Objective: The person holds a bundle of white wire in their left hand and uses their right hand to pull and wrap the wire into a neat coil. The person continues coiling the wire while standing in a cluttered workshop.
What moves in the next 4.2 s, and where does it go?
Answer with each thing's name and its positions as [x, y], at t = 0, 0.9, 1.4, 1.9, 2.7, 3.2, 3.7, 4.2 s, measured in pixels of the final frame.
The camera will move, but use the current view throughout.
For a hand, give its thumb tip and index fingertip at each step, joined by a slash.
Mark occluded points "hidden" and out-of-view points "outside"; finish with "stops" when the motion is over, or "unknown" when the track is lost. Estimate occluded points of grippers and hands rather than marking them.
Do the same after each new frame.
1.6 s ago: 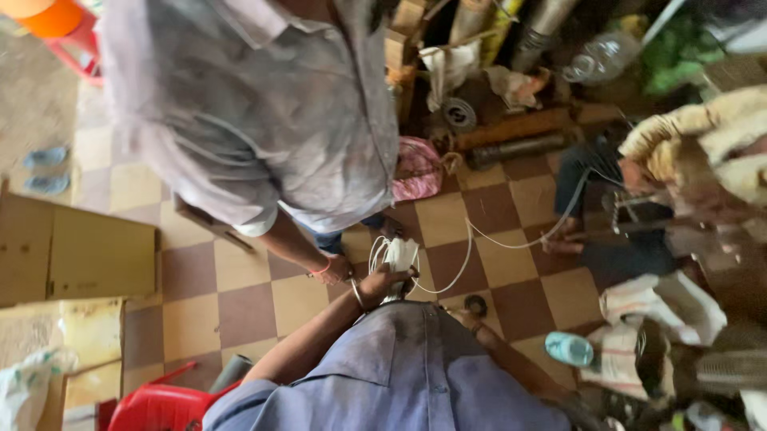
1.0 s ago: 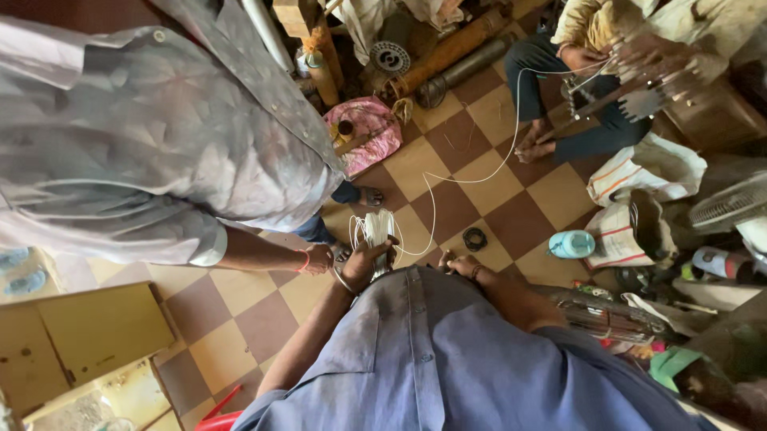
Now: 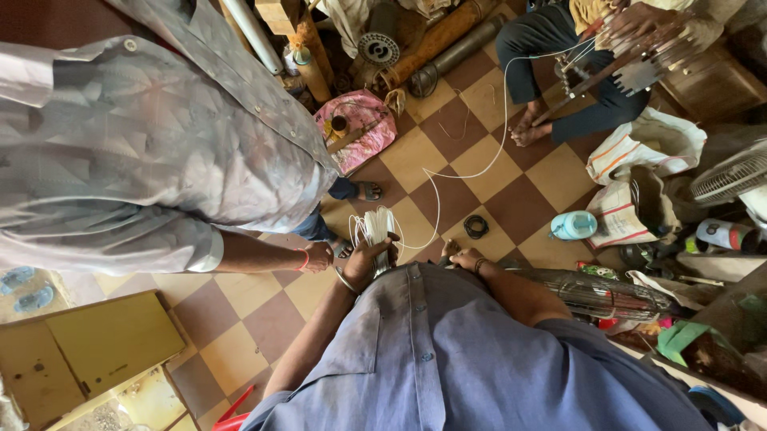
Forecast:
white wire coil: [376, 229] [376, 226] [379, 225] [385, 226] [389, 222] [392, 224] [400, 228] [387, 226]
right hand: [437, 254]/[444, 256] [436, 254]/[442, 257] [438, 253]/[442, 256] [444, 253]/[449, 254] [452, 249]/[455, 250] [454, 252]/[462, 246] [457, 255]/[460, 256] [435, 218]/[437, 224]

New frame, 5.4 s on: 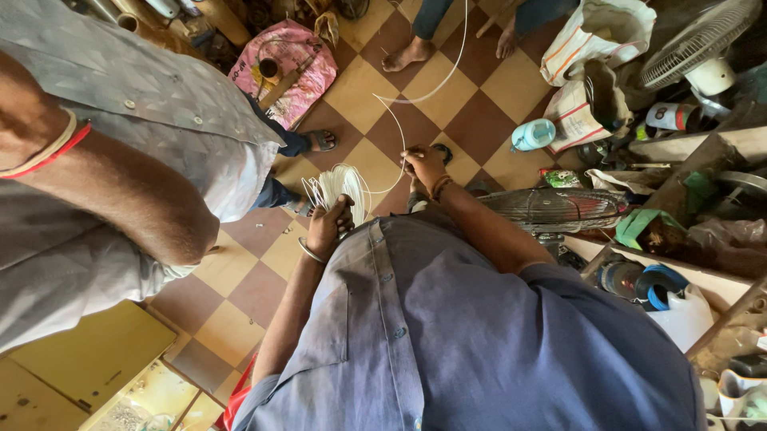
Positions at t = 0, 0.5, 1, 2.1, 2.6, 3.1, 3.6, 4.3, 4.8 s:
white wire coil: [338, 192] [343, 193] [358, 196] [352, 195] [350, 197] [342, 198] [343, 195] [330, 200] [329, 198]
left hand: [342, 197]/[351, 207] [346, 199]/[355, 210] [360, 203]/[367, 215] [358, 202]/[364, 214] [354, 203]/[362, 215] [350, 204]/[358, 215] [352, 201]/[360, 213] [343, 205]/[350, 203] [350, 208]/[353, 202]
right hand: [398, 147]/[396, 149] [477, 84]/[474, 87] unknown

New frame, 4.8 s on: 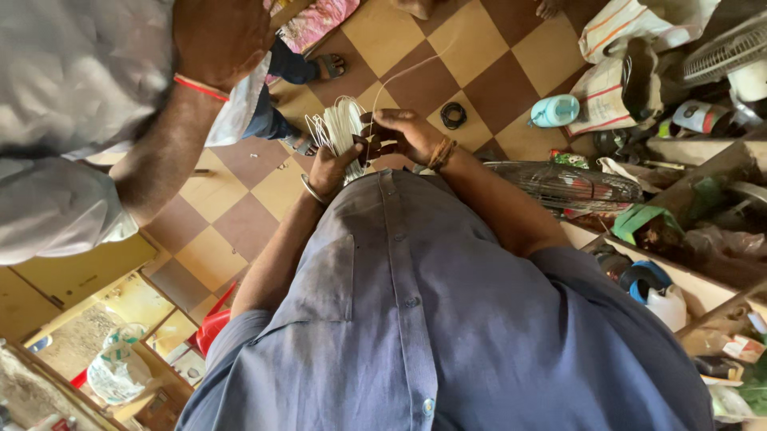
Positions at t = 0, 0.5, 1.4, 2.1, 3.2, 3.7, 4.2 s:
white wire coil: [339, 131] [334, 136] [318, 141] [314, 163] [310, 148] [296, 189] [269, 202]
left hand: [360, 145]/[363, 140] [336, 143]/[343, 147] [328, 141]/[336, 146] [306, 174]/[316, 170] [298, 155]/[307, 151] [291, 186]/[303, 190] [270, 213]/[272, 196]
right hand: [379, 112]/[368, 124] [478, 44]/[480, 40] [372, 129]/[373, 124] [372, 108]/[389, 103] [393, 167]/[403, 144] [332, 80]/[346, 75] [343, 144]/[347, 132]

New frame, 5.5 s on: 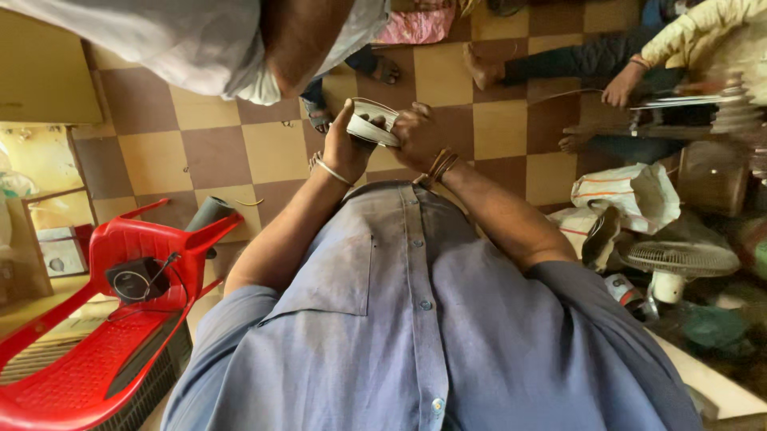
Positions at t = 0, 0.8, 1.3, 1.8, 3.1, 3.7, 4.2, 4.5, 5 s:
white wire coil: [374, 122] [454, 169] [471, 99] [478, 130] [366, 140] [364, 137] [378, 159] [383, 142] [368, 120]
left hand: [352, 104]/[367, 112] [467, 169]/[451, 175] [461, 80]/[453, 114] [481, 115]/[482, 129] [344, 149]/[358, 150] [360, 193]/[354, 181] [353, 176]/[352, 155] [374, 156]/[379, 116] [374, 109]/[379, 119]
right hand: [389, 143]/[394, 139] [470, 148]/[454, 139] [491, 148]/[489, 158] [516, 104]/[521, 104] [469, 104]/[472, 99] [460, 134]/[468, 114] [370, 179]/[377, 159] [374, 162]/[379, 170] [368, 168]/[370, 151]

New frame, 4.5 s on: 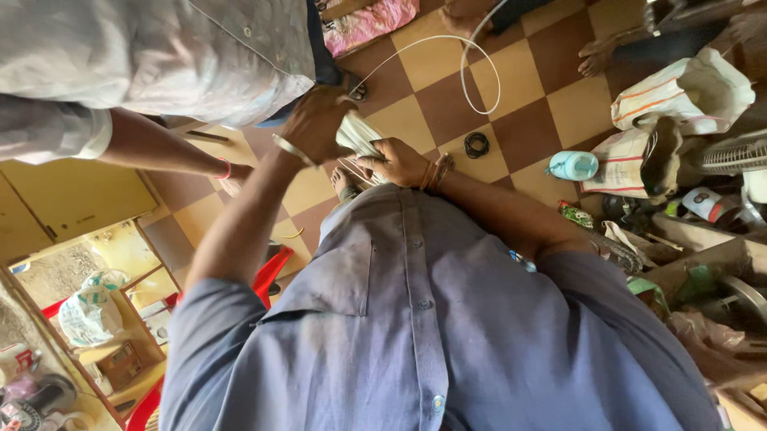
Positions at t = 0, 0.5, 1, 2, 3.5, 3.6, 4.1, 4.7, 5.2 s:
white wire coil: [361, 141] [338, 126] [317, 160] [276, 219] [303, 208] [303, 207] [296, 189] [294, 193] [300, 195]
left hand: [355, 158]/[346, 118] [339, 113]/[349, 121] [312, 162]/[325, 173] [248, 207]/[278, 202] [304, 217]/[316, 230] [291, 206]/[315, 216] [244, 181]/[307, 171] [247, 182]/[305, 169] [264, 182]/[314, 175]
right hand: [360, 163]/[369, 168] [354, 171]/[352, 154] [344, 123]/[326, 78] [400, 54]/[400, 58] [340, 171]/[318, 138] [327, 170]/[324, 155] [372, 187]/[380, 176] [375, 179]/[373, 165] [343, 83]/[351, 70]

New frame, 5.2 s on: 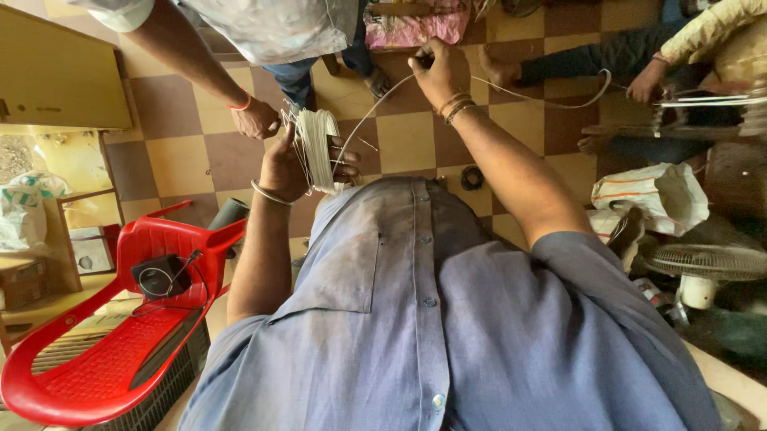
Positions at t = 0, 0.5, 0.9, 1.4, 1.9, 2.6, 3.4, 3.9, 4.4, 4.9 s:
white wire coil: [316, 148] [319, 140] [317, 140] [326, 143] [324, 134] [331, 139] [331, 142] [308, 143] [320, 143] [340, 134]
left hand: [285, 120]/[338, 134] [274, 115]/[335, 127] [288, 114]/[339, 120] [298, 122]/[346, 134] [300, 126]/[336, 130] [312, 137]/[343, 136] [336, 138]/[345, 136] [304, 131]/[327, 123] [325, 154]/[332, 152] [332, 129]/[364, 124]
right hand: [396, 58]/[410, 49] [392, 165]/[395, 156] [383, 91]/[391, 84] [403, 67]/[409, 64] [402, 170]/[401, 163] [394, 172]/[397, 160] [400, 180]/[410, 168] [492, 46]/[505, 52] [431, 164]/[435, 160] [403, 156]/[403, 151]

